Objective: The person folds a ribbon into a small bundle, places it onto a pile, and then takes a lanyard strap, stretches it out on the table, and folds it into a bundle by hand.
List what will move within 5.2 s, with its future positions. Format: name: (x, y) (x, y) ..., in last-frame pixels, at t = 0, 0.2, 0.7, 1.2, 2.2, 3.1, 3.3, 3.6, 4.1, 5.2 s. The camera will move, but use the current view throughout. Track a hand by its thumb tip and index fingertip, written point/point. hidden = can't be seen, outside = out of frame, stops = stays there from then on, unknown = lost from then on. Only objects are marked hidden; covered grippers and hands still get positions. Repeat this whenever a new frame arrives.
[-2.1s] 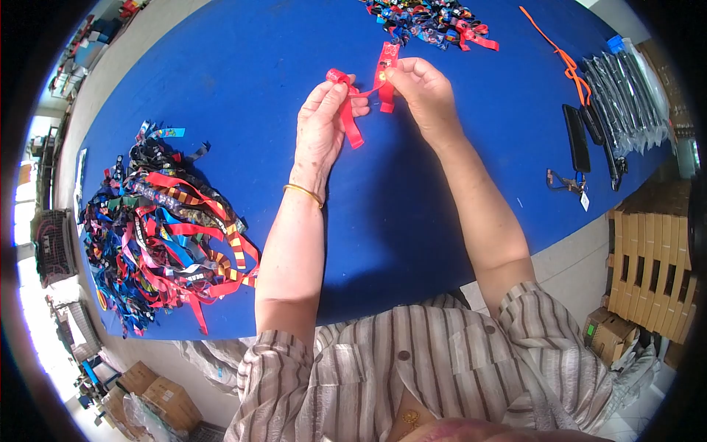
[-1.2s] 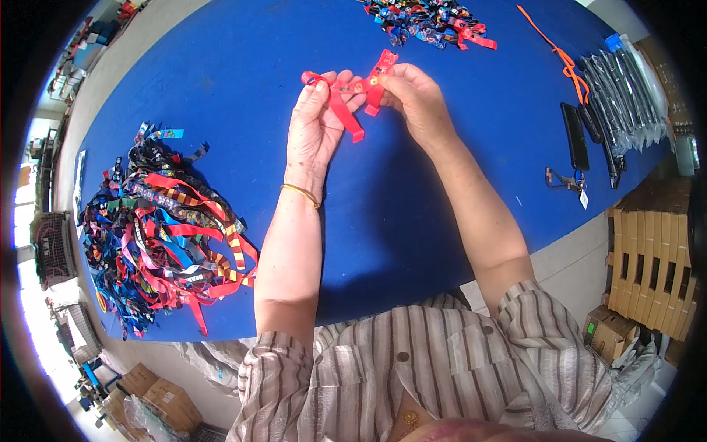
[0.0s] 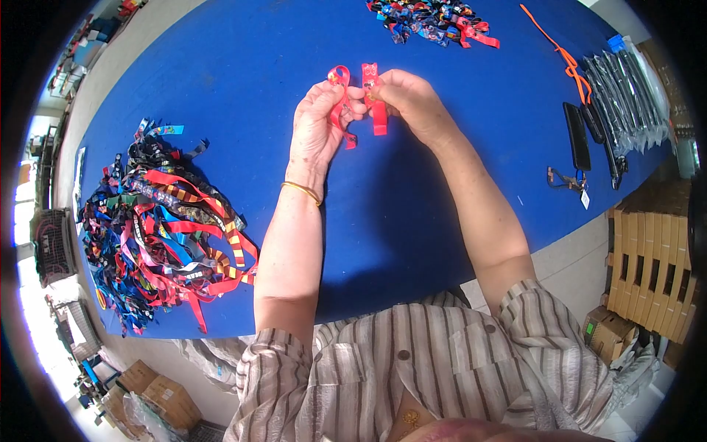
red patterned ribbon: (357, 102) (357, 102) (363, 101) (367, 105) (377, 115) (356, 103) (358, 100) (364, 97) (369, 97) (376, 99)
left hand: (333, 85)/(341, 82) (336, 86)/(337, 88) (339, 87)/(351, 80) (353, 90)/(361, 81) (375, 103)/(375, 100) (349, 86)/(349, 87) (355, 91)/(350, 91) (363, 98)/(351, 97) (367, 103)/(354, 100) (370, 100)/(364, 98)
right hand: (376, 87)/(370, 91) (375, 88)/(369, 92) (379, 86)/(375, 92) (381, 99)/(376, 103) (376, 90)/(380, 99) (370, 104)/(369, 99) (372, 104)/(371, 98) (376, 103)/(374, 94) (376, 104)/(372, 87) (382, 78)/(383, 98)

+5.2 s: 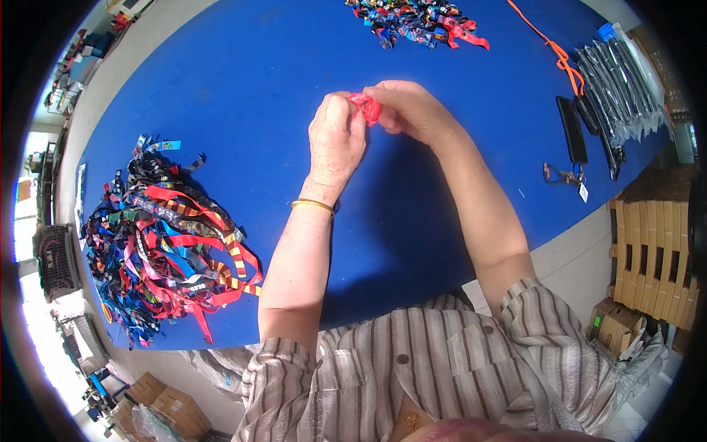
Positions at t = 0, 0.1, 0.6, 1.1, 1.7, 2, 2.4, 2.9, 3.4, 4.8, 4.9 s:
red patterned ribbon: (365, 106) (365, 106) (370, 109) (368, 97) (358, 89) (365, 98) (365, 101) (358, 106) (351, 102) (351, 108) (352, 108)
left hand: (359, 108)/(353, 106) (360, 109)/(354, 107) (361, 110)/(356, 110) (356, 104)/(348, 104) (344, 101)/(346, 87) (340, 100)/(354, 94) (342, 93)/(338, 84) (336, 100)/(329, 97) (330, 96)/(326, 96) (349, 95)/(359, 91) (349, 98)/(358, 93)
right hand: (369, 86)/(372, 105) (368, 88)/(372, 107) (373, 98)/(376, 107) (378, 76)/(376, 79) (377, 77)/(377, 77) (374, 82)/(372, 81) (370, 85)/(372, 85) (365, 89)/(368, 92) (370, 80)/(373, 81) (365, 89)/(368, 87) (365, 87)/(368, 87)

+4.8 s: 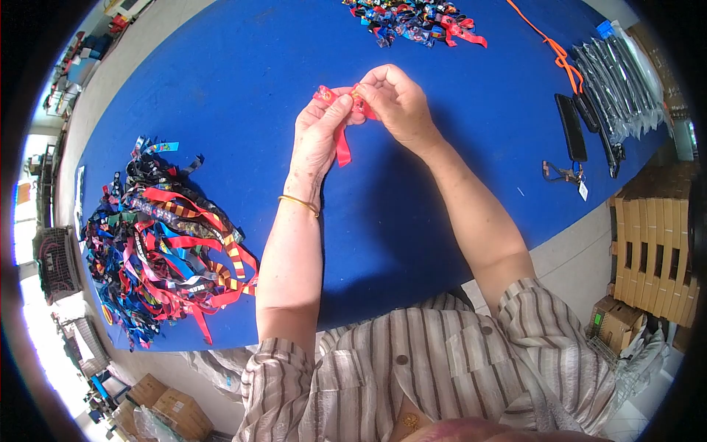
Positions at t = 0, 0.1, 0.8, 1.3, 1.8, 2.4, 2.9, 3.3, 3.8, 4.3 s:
red patterned ribbon: (348, 107) (349, 107) (349, 107) (351, 109) (351, 106) (351, 100) (352, 99) (353, 94) (340, 91) (355, 97)
left hand: (346, 95)/(356, 91) (346, 97)/(355, 92) (343, 98)/(351, 95) (347, 97)/(355, 96) (344, 97)/(354, 95) (334, 92)/(348, 91) (328, 93)/(337, 93) (322, 91)/(329, 93) (348, 95)/(349, 88) (344, 95)/(353, 96)
right hand: (362, 88)/(364, 86) (362, 87)/(365, 86) (362, 94)/(358, 92) (365, 93)/(364, 95) (370, 83)/(366, 79) (366, 83)/(362, 84) (369, 81)/(369, 82) (373, 79)/(373, 81) (359, 88)/(355, 89) (373, 72)/(368, 75)

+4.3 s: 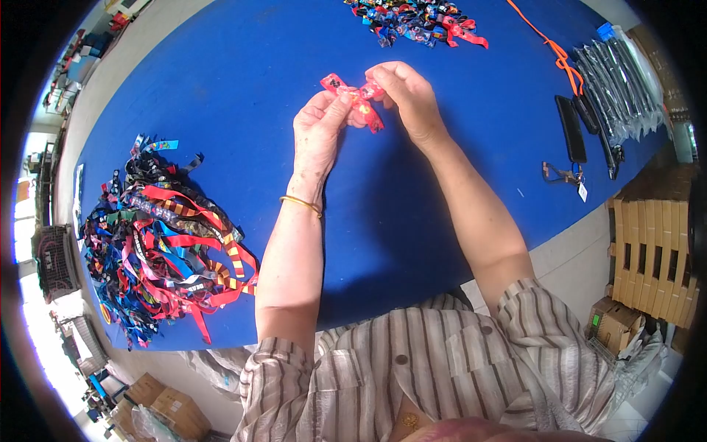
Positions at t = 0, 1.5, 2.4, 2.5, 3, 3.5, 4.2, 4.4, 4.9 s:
red patterned ribbon: (357, 96) (364, 101) (372, 112) (372, 111) stops
left hand: (346, 94)/(354, 95) (343, 100)/(356, 97) (359, 119)/(367, 108) (357, 120)/(365, 110) (358, 120)/(366, 112) (361, 122)/(367, 115) (365, 117)/(369, 110) stops
right hand: (376, 71)/(369, 74) (365, 93)/(372, 83) (370, 105)/(378, 93) (378, 94)/(384, 87) (357, 90)/(358, 82) (358, 87)/(361, 86) (366, 59)/(372, 57) (353, 77)/(362, 55) (375, 65)/(371, 54)

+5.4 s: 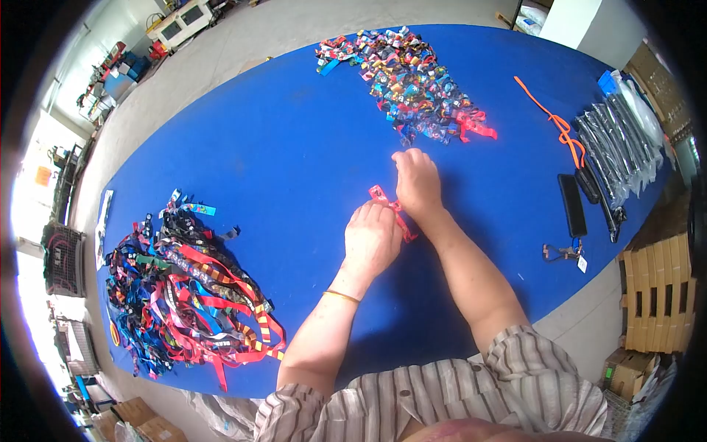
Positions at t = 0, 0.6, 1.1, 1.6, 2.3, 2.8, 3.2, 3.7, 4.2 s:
red patterned ribbon: (392, 209) (392, 209) (390, 210) (392, 214) (392, 225) (391, 212) stops
left hand: (392, 220)/(391, 214) (396, 217)/(392, 210) (396, 222)/(391, 215) (375, 215)/(380, 206) (370, 237)/(379, 220) (379, 233)/(385, 209) stops
right hand: (402, 168)/(396, 157) (401, 169)/(397, 159) (401, 165)/(397, 158) (433, 159)/(430, 155) (407, 228)/(403, 220) (397, 232)/(396, 216) (399, 239)/(399, 222) (411, 243)/(410, 236) (414, 246)/(416, 247)

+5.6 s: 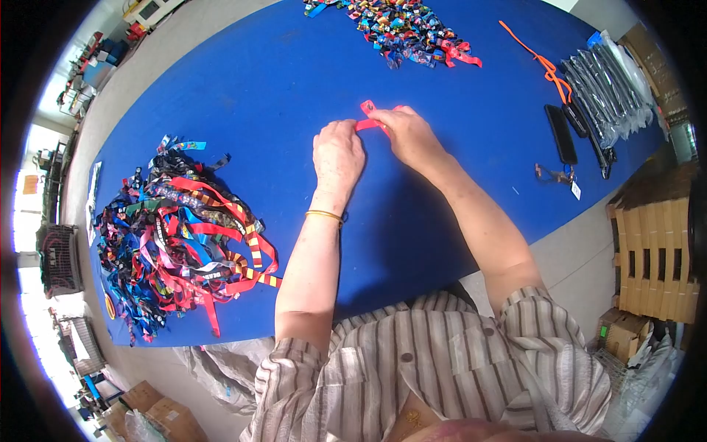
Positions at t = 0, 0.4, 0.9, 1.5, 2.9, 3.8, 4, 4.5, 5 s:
left hand: (355, 131)/(354, 123) (346, 126)/(335, 130) (346, 135)/(340, 135) (372, 124)/(370, 106) (398, 136)/(385, 119) (405, 150)/(386, 120) (406, 150)/(386, 120) (397, 160)/(379, 127) (403, 151)/(381, 119)
right hand: (392, 130)/(374, 115) (391, 133)/(375, 119) (389, 137)/(375, 120) (386, 134)/(375, 122) (404, 122)/(401, 119) (410, 145)/(373, 108) (411, 146)/(370, 107) stops

